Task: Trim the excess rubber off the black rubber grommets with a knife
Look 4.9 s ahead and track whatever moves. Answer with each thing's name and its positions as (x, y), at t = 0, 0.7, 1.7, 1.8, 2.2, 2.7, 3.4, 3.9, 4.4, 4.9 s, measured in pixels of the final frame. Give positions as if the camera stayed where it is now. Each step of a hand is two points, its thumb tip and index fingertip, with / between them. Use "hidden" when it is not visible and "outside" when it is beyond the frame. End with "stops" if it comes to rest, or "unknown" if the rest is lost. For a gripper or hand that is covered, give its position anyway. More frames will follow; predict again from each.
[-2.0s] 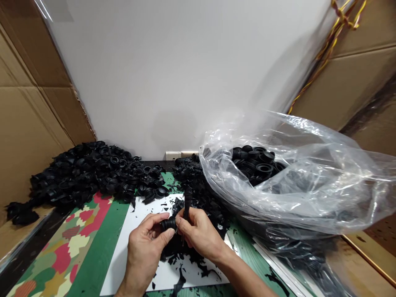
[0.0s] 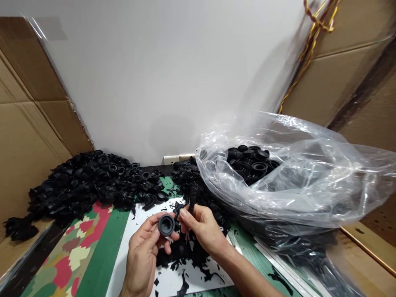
black-handled trimming knife: (191, 208) (191, 208) (185, 213) (186, 216) (179, 223) (192, 205) (279, 145) (198, 199) (183, 213) (187, 227)
black ribbed rubber grommet: (166, 225) (164, 226) (152, 222) (151, 224) (156, 231) (173, 215) hidden hidden hidden hidden
black ribbed rubber grommet: hidden hidden hidden hidden hidden hidden hidden (125, 213) (129, 233) (145, 231)
left hand: (162, 221)/(168, 215) (162, 223)/(166, 216) (149, 220)/(152, 217) (150, 220)/(150, 223) (154, 223)/(159, 234) (157, 198)/(159, 195) (134, 183)/(132, 174) (117, 211)/(117, 216) (124, 226)/(121, 229) (141, 214)/(148, 227)
right hand: (179, 208)/(182, 223) (179, 209)/(182, 224) (173, 220)/(176, 221) (170, 224)/(174, 223) (161, 233)/(166, 230) (178, 208)/(184, 221) (265, 147)/(261, 155) (183, 202)/(182, 205) (166, 216)/(165, 222) (163, 235)/(162, 229)

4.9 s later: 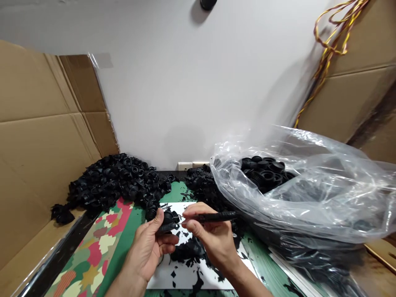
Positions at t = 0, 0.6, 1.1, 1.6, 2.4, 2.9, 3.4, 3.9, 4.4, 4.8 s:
black-handled trimming knife: (207, 218) (208, 219) (198, 214) (208, 199) (178, 214) (185, 205) (181, 219) (195, 205) (181, 218) (174, 221)
black ribbed rubber grommet: (167, 222) (173, 222) (177, 234) (169, 218) (167, 226) (158, 230) (168, 234) (158, 229) (165, 225) (168, 235)
left hand: (164, 207)/(169, 219) (178, 223)/(174, 226) (177, 231)/(173, 239) (168, 216)/(167, 223) (173, 229)/(176, 227) (167, 237)/(161, 222) (177, 238)/(174, 234) (153, 217)/(154, 226) (164, 218)/(163, 229) (172, 238)/(176, 232)
right hand: (187, 222)/(186, 218) (191, 219)/(188, 218) (193, 208)/(188, 217) (197, 198)/(193, 203) (175, 217)/(180, 224) (181, 206)/(182, 213) (179, 213)/(180, 220) (185, 204)/(180, 202) (170, 216)/(168, 225) (172, 225)/(172, 233)

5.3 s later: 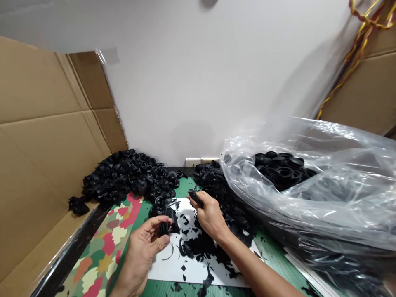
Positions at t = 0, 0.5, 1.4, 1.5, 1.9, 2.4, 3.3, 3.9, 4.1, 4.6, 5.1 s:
black-handled trimming knife: (197, 200) (179, 223) (206, 200) (196, 209) (211, 191) (207, 196) (226, 200) (215, 205) (213, 207) (210, 209) (220, 212)
black ribbed rubber grommet: (164, 229) (170, 228) (172, 216) (175, 216) (161, 214) (165, 220) (183, 218) (197, 212) (193, 214) (189, 217) (187, 219)
left hand: (171, 232)/(167, 217) (179, 230)/(176, 221) (173, 220)/(171, 206) (177, 218)/(175, 205) (161, 215)/(164, 205) (164, 220)/(167, 206) (182, 220)/(184, 206) (201, 218)/(197, 204) (197, 219)/(194, 208) (190, 217)/(190, 214) (189, 219)/(191, 215)
right hand: (193, 198)/(189, 202) (176, 224)/(177, 230) (189, 202)/(187, 208) (182, 214)/(179, 218) (198, 196)/(202, 201) (197, 198)/(194, 201) (212, 201)/(209, 204) (200, 212)/(203, 217) (198, 213)/(202, 222) (194, 216)/(196, 222) (205, 214)/(202, 213)

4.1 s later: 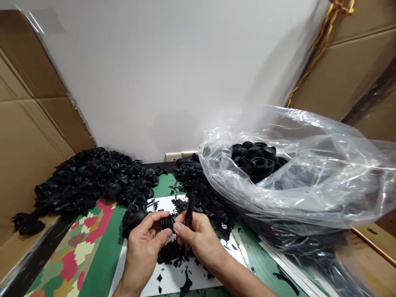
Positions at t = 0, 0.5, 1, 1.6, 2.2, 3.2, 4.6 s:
black-handled trimming knife: (189, 212) (185, 216) (194, 219) (211, 208) (187, 214) stops
black ribbed rubber grommet: (167, 223) (162, 227) (161, 230) (165, 235) (166, 231) (166, 225) (162, 229)
left hand: (171, 228)/(169, 215) (164, 227)/(165, 222) (163, 229)/(166, 224) (169, 232)/(171, 227) (169, 230)/(169, 223) (170, 225)/(163, 222) (167, 229)/(165, 224)
right hand: (171, 223)/(177, 231) (166, 228)/(171, 231) (178, 224)/(175, 223) (192, 204)/(191, 208) (169, 221)/(176, 236) (173, 216)/(177, 229) (176, 223)/(175, 226)

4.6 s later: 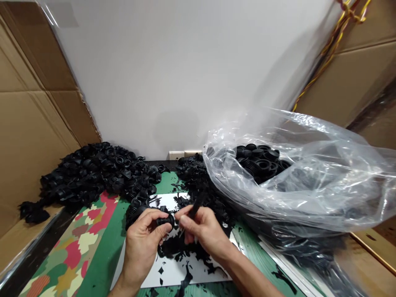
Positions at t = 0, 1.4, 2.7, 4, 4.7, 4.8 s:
black-handled trimming knife: (194, 210) (211, 195) (212, 212) (198, 217) (217, 197) (216, 197)
black ribbed rubber grommet: (166, 222) (169, 227) (168, 233) (164, 230) stops
left hand: (170, 222)/(168, 217) (174, 227)/(174, 222) (176, 230)/(176, 231) (172, 227)/(172, 227) stops
right hand: (180, 216)/(178, 220) (200, 195)/(195, 206) (195, 207)/(189, 214) (183, 223)/(178, 222) (204, 194)/(198, 196) (204, 194)/(198, 198)

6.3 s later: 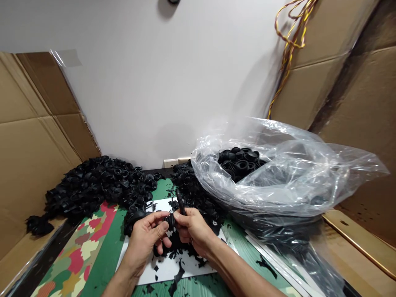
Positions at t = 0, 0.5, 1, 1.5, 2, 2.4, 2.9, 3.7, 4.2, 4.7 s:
black-handled trimming knife: (182, 207) (179, 212) (178, 214) (176, 219) (173, 227) (186, 209) (206, 187) (203, 179) (180, 198) (173, 207)
black ribbed rubber grommet: (170, 221) (163, 224) (161, 228) (154, 231) (151, 235) (169, 219) (187, 199) hidden hidden hidden
black ribbed rubber grommet: hidden hidden hidden hidden hidden (143, 231) (144, 222) (137, 211) (145, 210) (145, 215)
left hand: (170, 220)/(170, 215) (163, 213)/(165, 228) (159, 217)/(160, 232) (150, 224)/(157, 231) (148, 229)/(160, 229) (138, 219)/(139, 213) (138, 216)/(141, 217) (135, 210)/(130, 211) (142, 211)/(138, 213) (150, 213)/(139, 218)
right hand: (170, 212)/(179, 219) (165, 222)/(175, 225) (164, 225)/(175, 227) (161, 231)/(165, 230) (156, 241)/(158, 231) (171, 213)/(177, 219) (188, 194)/(197, 200) (188, 182)/(187, 183) (163, 199)/(168, 207) (153, 210)/(155, 211)

